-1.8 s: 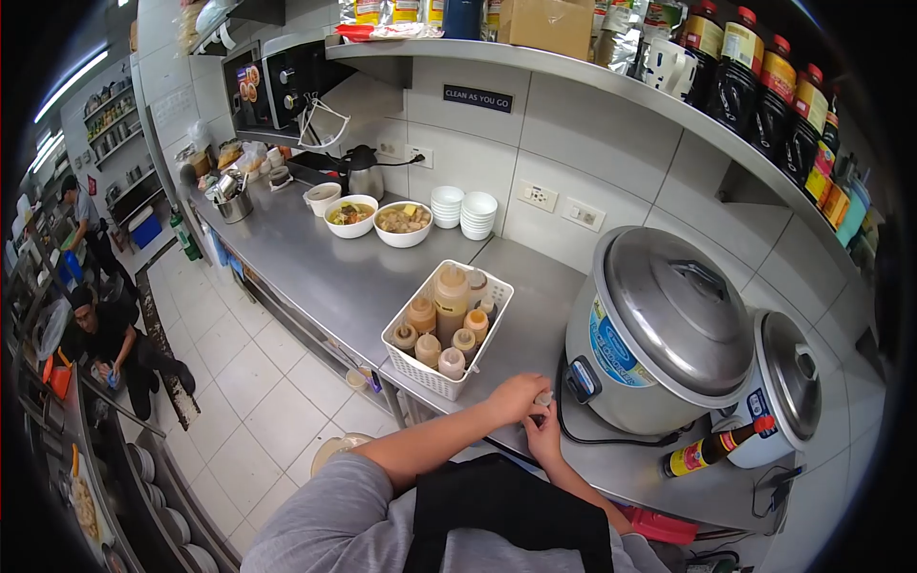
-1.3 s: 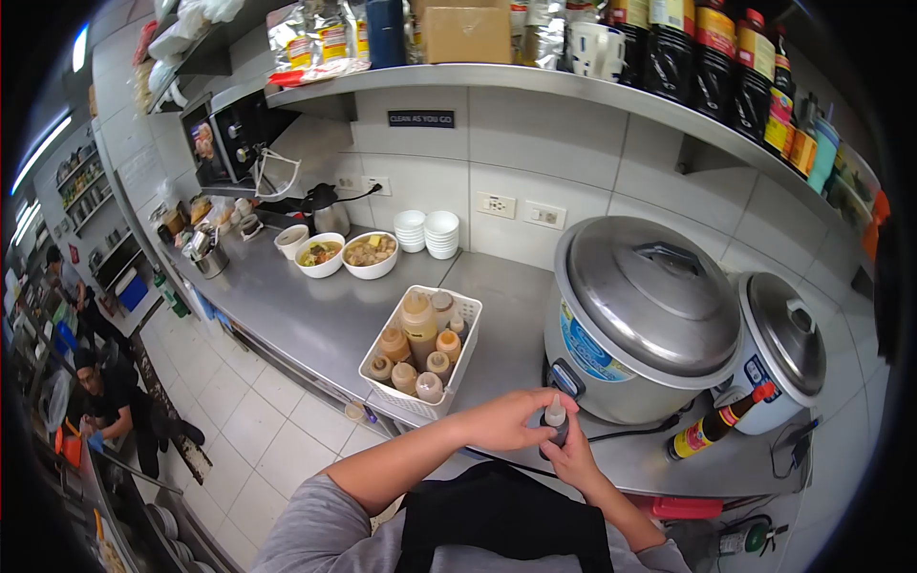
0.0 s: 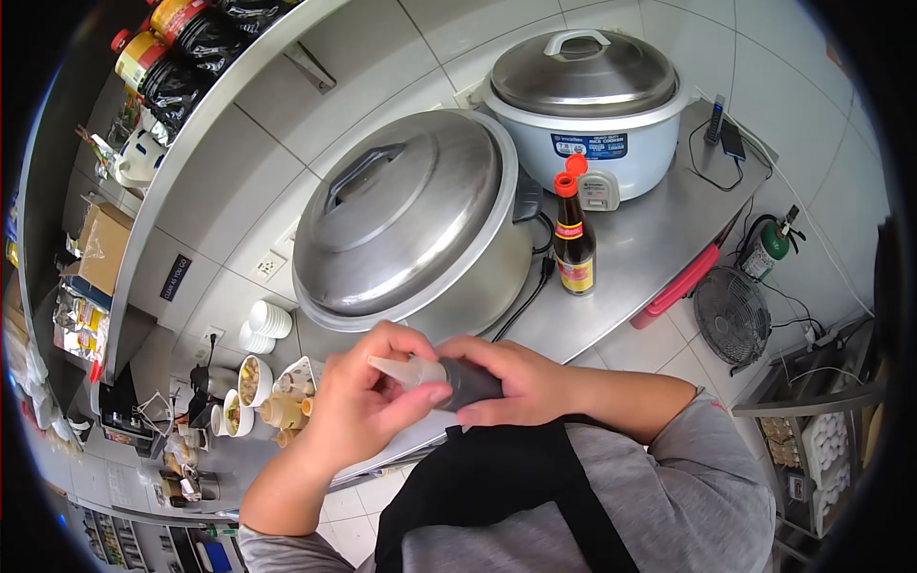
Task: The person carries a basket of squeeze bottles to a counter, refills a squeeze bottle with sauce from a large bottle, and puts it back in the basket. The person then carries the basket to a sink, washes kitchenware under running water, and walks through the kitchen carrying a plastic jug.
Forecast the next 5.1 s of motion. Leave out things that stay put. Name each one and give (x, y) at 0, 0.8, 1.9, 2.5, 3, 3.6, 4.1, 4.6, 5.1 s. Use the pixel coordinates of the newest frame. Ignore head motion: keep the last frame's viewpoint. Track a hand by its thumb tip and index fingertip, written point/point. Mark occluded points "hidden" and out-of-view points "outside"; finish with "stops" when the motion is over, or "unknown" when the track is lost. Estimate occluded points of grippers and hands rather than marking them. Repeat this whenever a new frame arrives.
small squeeze bottle of dark sauce: (450, 381) (536, 363) (557, 375) (431, 387) (427, 413) (407, 406) (410, 407) (405, 405) (346, 438)
brown sauce bottle with red cap and yellow label: (575, 246) (575, 246) (575, 246) (572, 246) (569, 239) (568, 238) outside outside hidden
left hand: (439, 393)/(419, 336) (507, 408)/(481, 311) (554, 392)/(493, 380) (427, 383)/(397, 400) (418, 403)/(404, 416) (411, 403)/(387, 404) (428, 401)/(417, 402) (419, 404)/(392, 405) (363, 438)/(331, 435)
right hand: (457, 421)/(432, 360) (568, 375)/(502, 401) (575, 374)/(541, 419) (549, 199)/(559, 157) (553, 207)/(568, 161) (555, 279)/(582, 227) outside outside outside

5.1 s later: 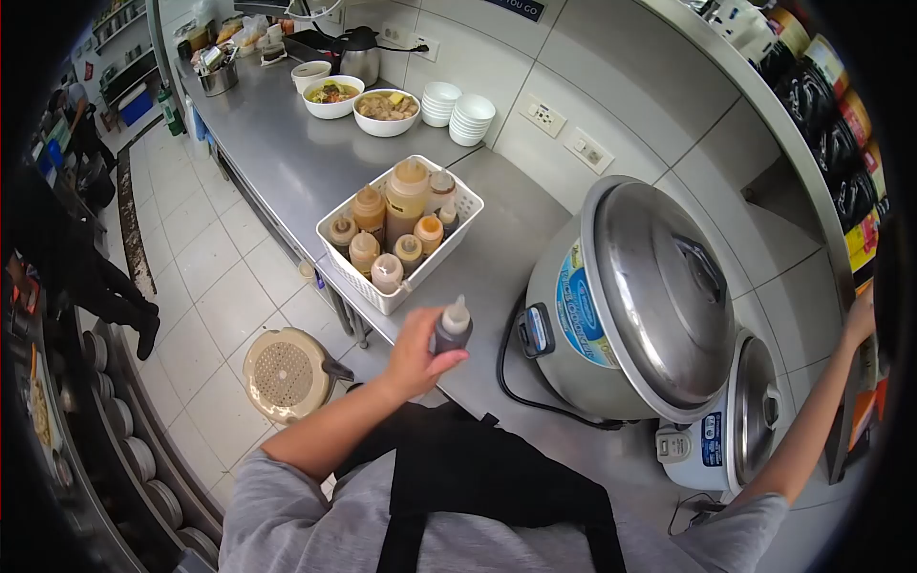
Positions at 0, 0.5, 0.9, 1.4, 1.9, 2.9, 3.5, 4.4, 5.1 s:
small squeeze bottle of dark sauce: (453, 329) (383, 202) (376, 215) (366, 232) hidden hidden hidden hidden hidden
white plastic basket of squeeze bottles: (400, 232) (400, 232) (400, 232) (400, 232) (394, 232) (383, 211) (260, 125) (172, 118) (130, 119)
translucent squeeze bottle of reddish sauce: (387, 274) (387, 274) (382, 274) (391, 266) (409, 272) hidden (249, 125) (157, 136) (114, 135)
left hand: (465, 354)/(449, 308) (389, 215)/(386, 184) (389, 241)/(391, 238) (323, 238)/(309, 233) (364, 266)/(363, 262) (154, 477)/(152, 475) (134, 260)/(136, 256) (158, 119)/(164, 124) (111, 135)/(115, 139)

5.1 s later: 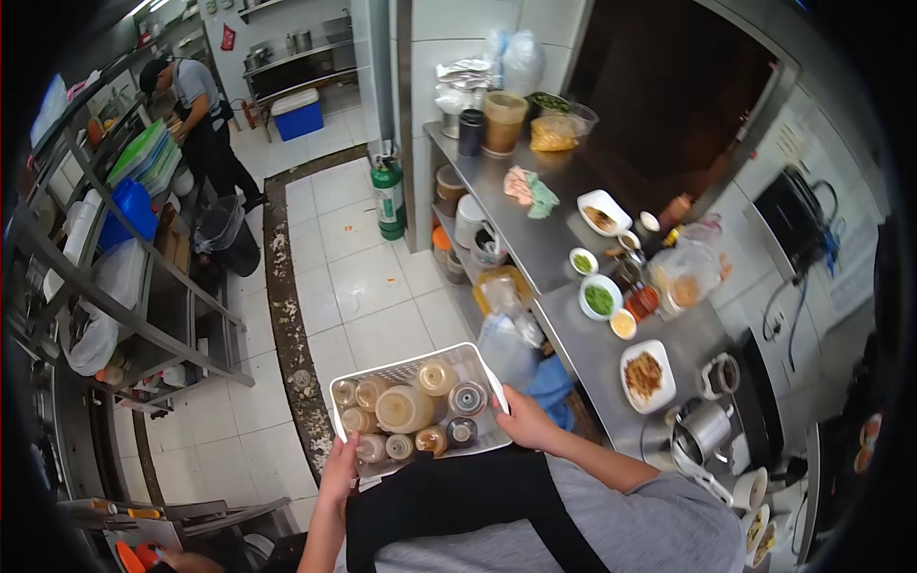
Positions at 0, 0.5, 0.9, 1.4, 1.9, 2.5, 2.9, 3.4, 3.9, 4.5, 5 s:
small squeeze bottle of dark sauce: hidden (341, 262) (298, 205) (282, 145) (276, 101) (294, 74) (303, 59) (304, 44) (310, 34) hidden hidden
white plastic basket of squeeze bottles: (417, 408) (360, 250) (311, 192) (294, 138) (285, 95) (301, 70) (309, 56) (310, 42) stops
translucent squeeze bottle of reddish sauce: (371, 448) (326, 290) (293, 228) (267, 161) (267, 109) (283, 80) (294, 64) (297, 48) (306, 37) stops
left hand: (352, 434)/(359, 428) (314, 277)/(317, 281) (283, 221)/(286, 225) (267, 164)/(266, 165) (263, 116)/(264, 115) (279, 83)/(280, 82) (291, 70)/(290, 69) (294, 51)/(295, 51) (301, 39)/(302, 41) stops
right hand: (500, 415)/(498, 404) (425, 252)/(424, 246) (362, 175)/(361, 172) (328, 129)/(329, 128) (312, 86)/(314, 87) (319, 69)/(322, 69) (327, 52)/(329, 52) (324, 39)/(325, 40) (328, 31)/(329, 32) outside outside

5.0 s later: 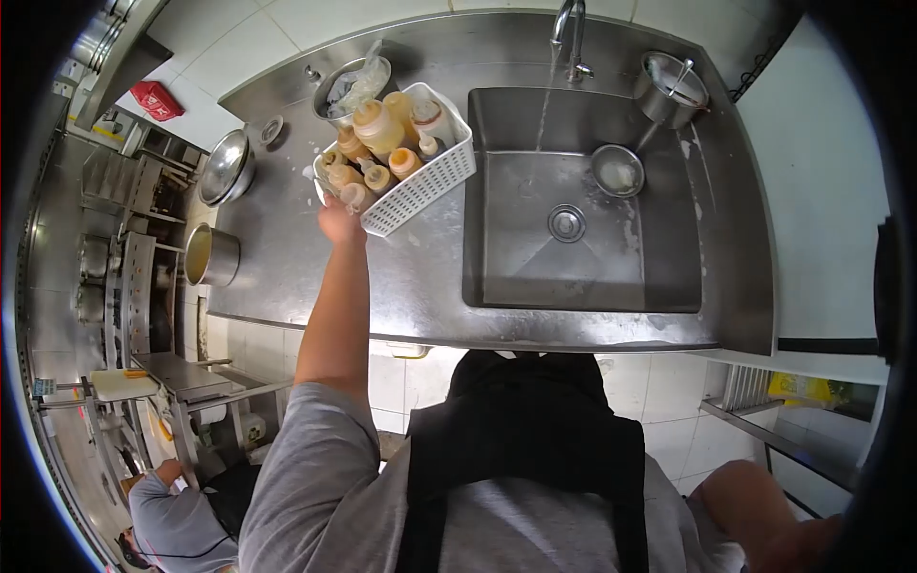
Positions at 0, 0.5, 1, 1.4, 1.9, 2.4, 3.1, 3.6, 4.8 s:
translucent squeeze bottle of reddish sauce: (357, 198) (358, 194) (358, 194) (354, 196) (344, 206) (341, 210) (346, 208) (346, 209) (355, 200)
small steel pot with sponge and utensils: (669, 90) (669, 90) (669, 90) (669, 90) (669, 90) (669, 90) (665, 81) (679, 69) (537, 188)
left hand: (327, 192)/(341, 197) (331, 192)/(348, 194) (332, 191)/(344, 195) (330, 193)/(338, 197) (327, 202)/(331, 206) (319, 210)/(327, 210) (324, 205)/(332, 205) (321, 207)/(330, 207) (329, 196)/(342, 199)

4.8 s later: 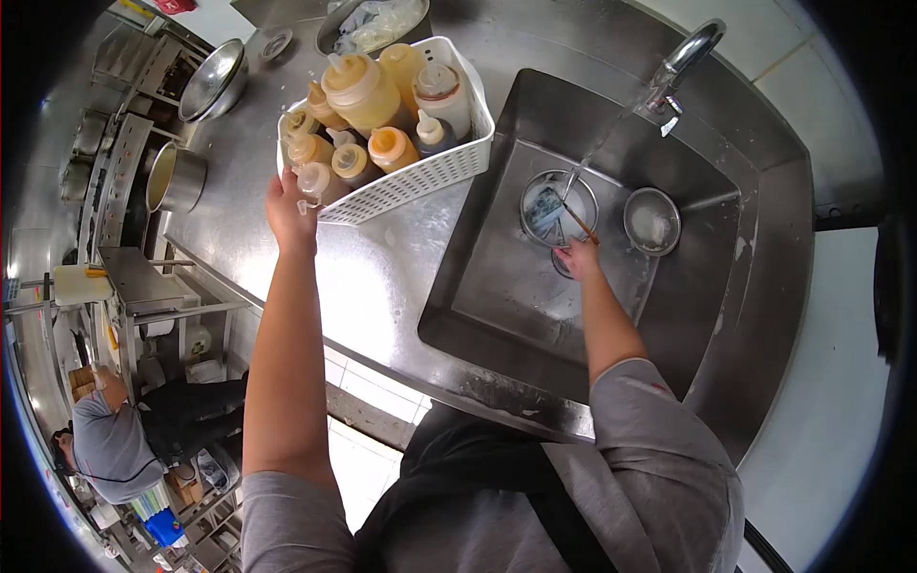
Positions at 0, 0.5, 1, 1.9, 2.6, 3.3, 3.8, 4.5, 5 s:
left hand: (288, 167)/(306, 171) (287, 168)/(306, 171) (289, 167)/(306, 172) (202, 430)/(200, 416) (199, 377)/(201, 372) (139, 219)/(139, 222) (137, 237)/(140, 240) (158, 75)/(158, 78) (158, 101)/(157, 104)
right hand: (565, 239)/(579, 229) (687, 117)/(686, 127) (674, 142)/(651, 151) (339, 356)/(321, 321) (169, 252)/(163, 242) (187, 207)/(193, 206) (203, 107)/(207, 108) (227, 92)/(234, 90) (235, 5)/(238, 5)

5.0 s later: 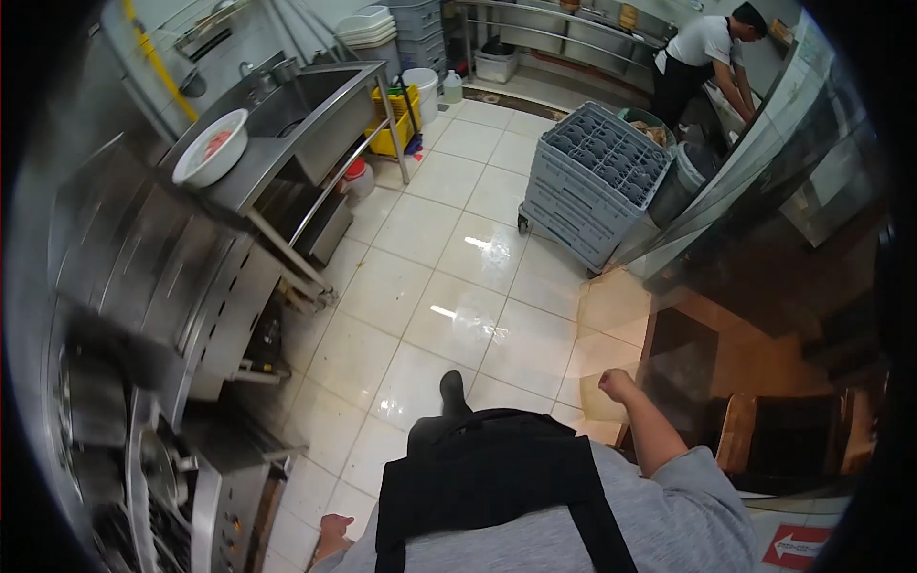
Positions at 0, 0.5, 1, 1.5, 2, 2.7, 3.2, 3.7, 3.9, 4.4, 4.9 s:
left hand: (353, 517)/(346, 518) (372, 217)/(365, 216) (337, 226)/(334, 230) (401, 101)/(395, 103) (397, 103)/(392, 105) (446, 58)/(444, 57) (444, 63)/(450, 60) (431, 62)/(432, 60) (414, 81)/(412, 83) (428, 76)/(425, 77) (420, 78)/(420, 80)
right hand: (599, 386)/(600, 383) (588, 393)/(590, 391) (571, 159)/(574, 155) (549, 183)/(558, 187) (560, 132)/(562, 138) (541, 102)/(540, 105) (536, 107)/(535, 109) (570, 96)/(576, 96) (581, 97)/(587, 98) (585, 107)/(590, 112) (547, 85)/(551, 89)

